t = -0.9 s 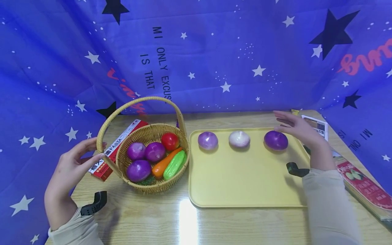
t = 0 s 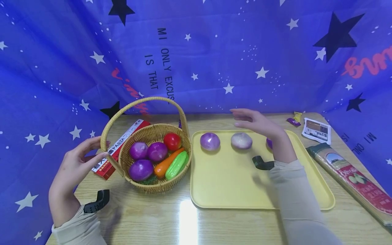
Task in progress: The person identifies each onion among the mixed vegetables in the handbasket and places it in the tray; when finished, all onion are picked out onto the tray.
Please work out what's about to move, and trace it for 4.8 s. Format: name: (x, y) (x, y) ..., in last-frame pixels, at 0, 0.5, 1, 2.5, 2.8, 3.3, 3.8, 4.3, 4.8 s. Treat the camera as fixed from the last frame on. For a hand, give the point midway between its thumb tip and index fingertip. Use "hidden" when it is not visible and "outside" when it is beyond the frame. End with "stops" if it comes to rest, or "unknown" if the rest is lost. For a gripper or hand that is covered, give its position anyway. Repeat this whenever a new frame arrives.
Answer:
magenta-purple onion: (157, 152) (157, 152) (157, 152) (157, 152) (157, 152) (158, 153) (158, 153) (160, 147) (161, 141)
right hand: (238, 117) (209, 119) (186, 122) (156, 138) (157, 143) (163, 153) (162, 152) (164, 145) (166, 139)

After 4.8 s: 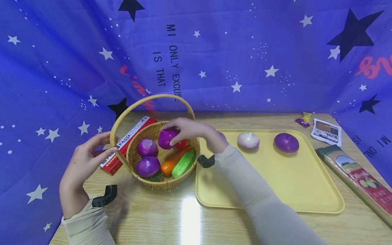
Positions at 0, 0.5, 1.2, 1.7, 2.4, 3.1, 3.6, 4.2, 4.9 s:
magenta-purple onion: (168, 139) (173, 136) (188, 133) (202, 130) (223, 129) (229, 138) (226, 147) (217, 162) (216, 169)
right hand: (173, 137) (178, 134) (192, 132) (207, 130) (227, 128) (234, 138) (231, 148) (223, 162) (222, 170)

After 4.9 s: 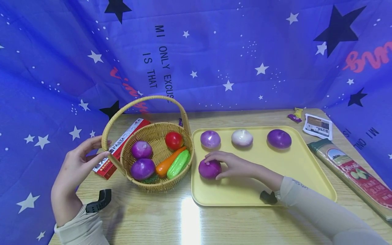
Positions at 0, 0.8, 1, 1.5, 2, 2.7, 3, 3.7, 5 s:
right hand: (216, 169) (218, 169) (218, 169) (222, 156) (221, 137) (206, 131) (192, 130) (155, 126) (134, 146)

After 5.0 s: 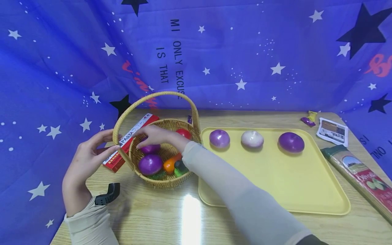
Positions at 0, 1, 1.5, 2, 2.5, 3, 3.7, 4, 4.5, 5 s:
purple onion with pale streaks: (150, 146) (164, 146) (168, 147) (169, 148) (169, 149) (169, 148) (167, 142) (168, 139) (185, 135) (216, 128)
right hand: (143, 141) (163, 139) (170, 146) (170, 144) (170, 147) (171, 149) (170, 141) (173, 139) (189, 135) (221, 129)

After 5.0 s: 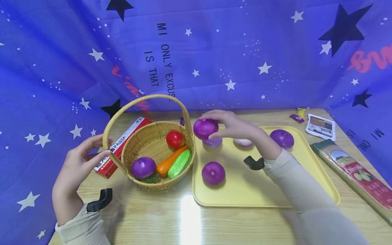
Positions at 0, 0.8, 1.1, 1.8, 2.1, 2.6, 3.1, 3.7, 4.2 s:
purple onion with pale streaks: (206, 129) (225, 124) (230, 124) (244, 124) (248, 124) (253, 125) (251, 135) (245, 155) (246, 163)
right hand: (211, 129) (229, 123) (235, 125) (250, 125) (254, 125) (258, 126) (258, 137) (250, 155) (253, 162)

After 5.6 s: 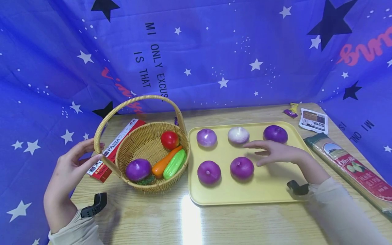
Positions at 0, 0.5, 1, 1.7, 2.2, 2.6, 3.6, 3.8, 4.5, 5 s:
violet onion: (138, 169) (138, 169) (138, 169) (138, 169) (138, 169) (138, 169) (138, 169) (138, 169) (137, 169) (134, 158)
right hand: (254, 154) (259, 139) (253, 132) (212, 130) (175, 133) (147, 137) (137, 152) (139, 159) (142, 166) (139, 156)

